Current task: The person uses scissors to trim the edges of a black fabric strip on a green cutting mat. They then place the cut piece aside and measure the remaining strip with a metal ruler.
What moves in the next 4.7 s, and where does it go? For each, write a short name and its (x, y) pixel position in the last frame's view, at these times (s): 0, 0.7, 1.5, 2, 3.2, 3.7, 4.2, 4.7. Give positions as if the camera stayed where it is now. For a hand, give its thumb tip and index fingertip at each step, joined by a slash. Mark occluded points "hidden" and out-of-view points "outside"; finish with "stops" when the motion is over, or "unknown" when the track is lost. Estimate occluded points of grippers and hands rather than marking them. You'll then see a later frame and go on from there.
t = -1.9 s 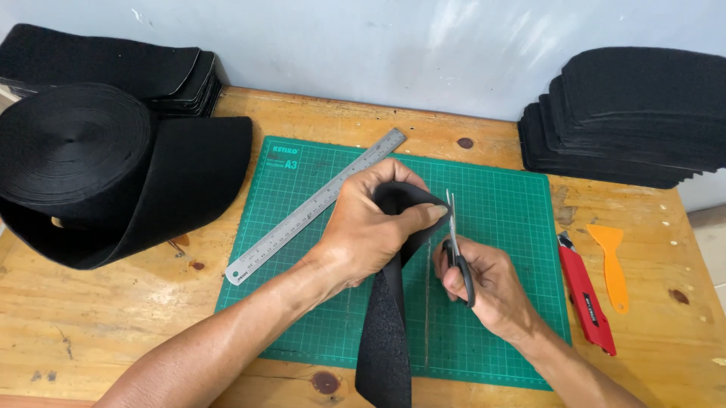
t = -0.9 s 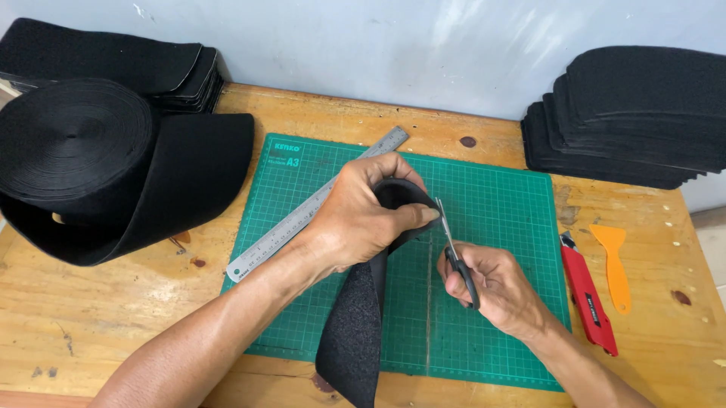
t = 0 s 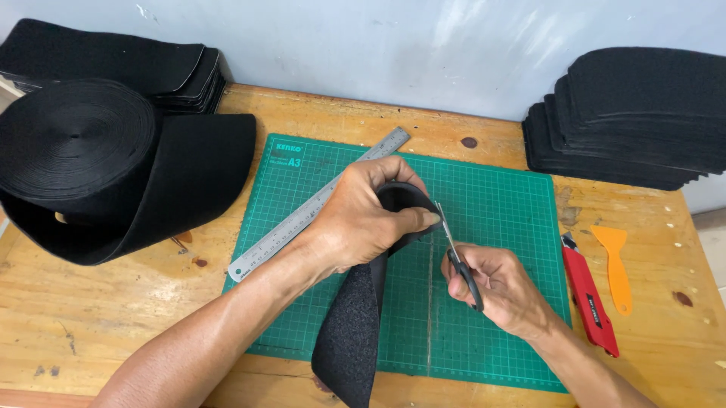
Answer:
black fabric strip: (361, 286) (356, 286) (410, 271) (410, 274) (344, 257) (341, 262) (343, 269) (346, 275)
black-handled scissors: (453, 249) (454, 252) (467, 236) (474, 233) (476, 244) (468, 250) (459, 252) (457, 255)
left hand: (436, 218)/(424, 205) (432, 220)/(413, 197) (446, 205)/(427, 188) (446, 210)/(430, 189) (417, 196)/(408, 203) (417, 206)/(412, 214) (409, 211)/(399, 218) (425, 226)/(415, 233)
right hand: (444, 281)/(464, 297) (450, 282)/(461, 300) (461, 263)/(455, 277) (457, 252)/(453, 267) (475, 270)/(472, 286) (468, 274)/(475, 292) (449, 283)/(473, 293) (445, 283)/(469, 295)

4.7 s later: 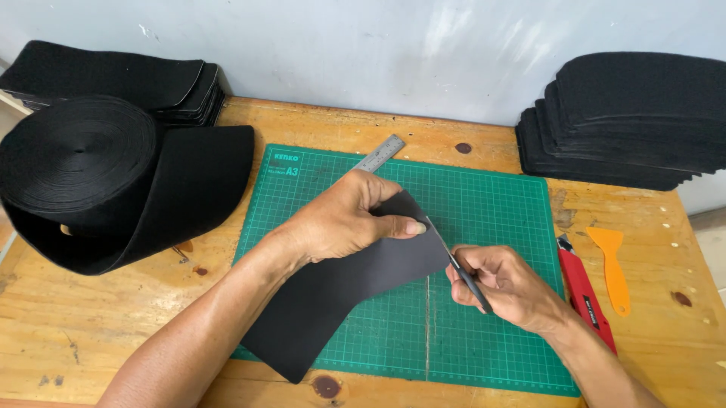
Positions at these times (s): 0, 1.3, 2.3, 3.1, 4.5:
black fabric strip: (343, 280) (361, 332) (416, 283) (405, 252) (422, 264)
black-handled scissors: (453, 258) (450, 234) (488, 221) (461, 244) (456, 250)
left hand: (419, 230)/(409, 237) (447, 291)/(435, 285) (458, 248)/(461, 247) (431, 205)/(438, 209) (443, 214)/(440, 231)
right hand: (441, 287)/(465, 298) (440, 269)/(449, 238) (463, 249)/(484, 221) (455, 268)/(476, 287) (445, 274)/(440, 282)

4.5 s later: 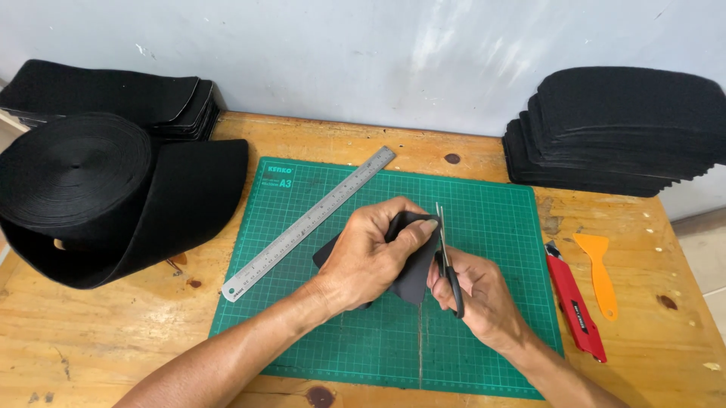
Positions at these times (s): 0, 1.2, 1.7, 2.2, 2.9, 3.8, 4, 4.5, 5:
black fabric strip: (412, 272) (397, 272) (389, 275) (380, 272) (373, 272) (365, 274) (362, 273) stops
black-handled scissors: (445, 258) (442, 261) (441, 264) (438, 267) (435, 270) stops
left hand: (431, 223)/(428, 240) (429, 225)/(432, 238) (425, 230)/(427, 242) (422, 233)/(423, 241) (415, 240)/(410, 250) (410, 246)/(388, 262) (407, 245)/(397, 259) stops
right hand: (434, 282)/(431, 289) (435, 281)/(439, 301) (433, 287)/(434, 301) (432, 289)/(443, 309) (428, 294)/(437, 307) (432, 302)/(450, 314) stops

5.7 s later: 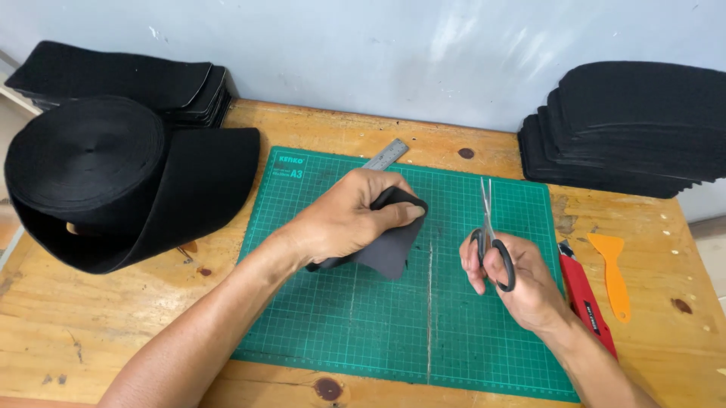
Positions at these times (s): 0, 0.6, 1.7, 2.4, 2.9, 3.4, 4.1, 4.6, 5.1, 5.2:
black fabric strip: (383, 249) (390, 237) (365, 216) (390, 279) (399, 223) (418, 195) (385, 163) (395, 173) stops
black-handled scissors: (488, 229) (509, 225) (472, 159) (511, 183) (481, 203) (508, 204) (460, 227) stops
left hand: (412, 206)/(418, 215) (410, 187)/(412, 189) (379, 164)/(379, 172) (430, 232)/(429, 241) (437, 243)/(399, 186) (440, 213)/(391, 158) (410, 173)/(395, 136) (422, 186)/(411, 150) stops
right hand: (482, 249)/(471, 271) (500, 242)/(483, 266) (456, 165)/(443, 170) (480, 210)/(504, 191) (457, 231)/(478, 213) (469, 231)/(502, 214) (444, 243)/(450, 265) (441, 245)/(450, 266) stops

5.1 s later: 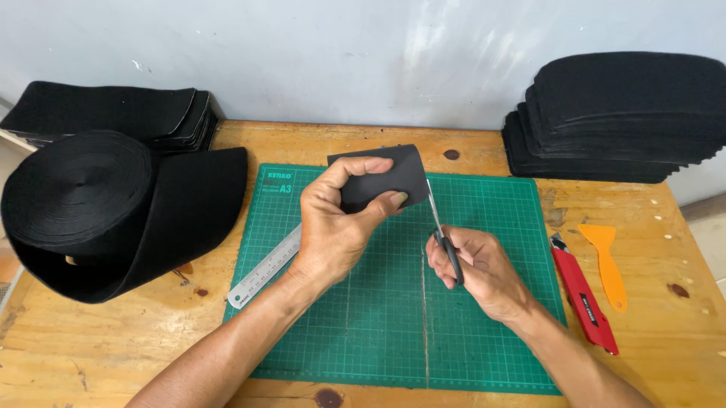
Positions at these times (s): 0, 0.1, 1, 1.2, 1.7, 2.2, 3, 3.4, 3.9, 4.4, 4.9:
black fabric strip: (374, 184) (375, 182) (380, 188) (383, 188) (386, 192) (389, 196) (384, 190) (380, 182) (383, 183) (398, 192) (389, 254)
black-handled scissors: (440, 231) (440, 231) (442, 232) (445, 228) (449, 227) (450, 226) (446, 224) (437, 236) (448, 223) (497, 185) (461, 214)
left hand: (400, 194)/(388, 163) (400, 194)/(388, 163) (404, 199)/(393, 167) (408, 202)/(397, 167) (411, 206)/(399, 167) (413, 211)/(402, 173) (406, 203)/(392, 164) (400, 197)/(385, 159) (401, 197)/(387, 161) (431, 237)/(427, 212) (402, 208)/(409, 208)
right hand: (427, 252)/(435, 268) (426, 250)/(437, 270) (425, 250)/(438, 271) (429, 248)/(439, 268) (435, 245)/(442, 264) (432, 241)/(442, 265) (430, 239)/(442, 267) (418, 251)/(434, 276) (430, 239)/(437, 259) (465, 212)/(495, 194) (438, 238)/(446, 224)

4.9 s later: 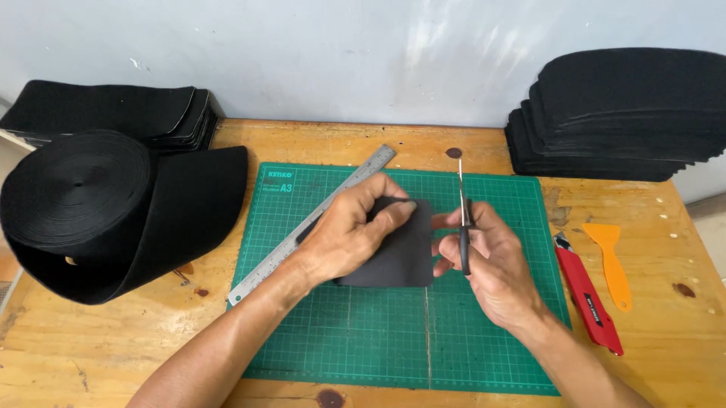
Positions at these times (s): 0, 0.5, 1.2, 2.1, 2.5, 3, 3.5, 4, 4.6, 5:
black fabric strip: (391, 254) (387, 245) (390, 251) (391, 256) (389, 255) (383, 256) (369, 259) (362, 260) (353, 266) (346, 268)
black-handled scissors: (464, 213) (431, 240) (430, 242) (433, 247) (432, 245) (431, 247) (427, 247) (429, 252) (425, 255) (423, 258)
left hand: (405, 207)/(412, 208) (399, 185)/(393, 205) (403, 194)/(403, 210) (400, 200)/(409, 203) (400, 201)/(410, 205) (399, 204)/(409, 207) (394, 207)/(405, 209) (395, 208)/(404, 213) (389, 214)/(400, 218) (381, 226)/(393, 225)
right hand: (441, 238)/(449, 223) (420, 270)/(439, 282) (423, 261)/(439, 289) (418, 270)/(436, 286) (417, 271)/(433, 289) (417, 269)/(434, 288) (416, 271)/(433, 290) (417, 280)/(431, 292) (415, 283)/(429, 295) (412, 289)/(436, 299)

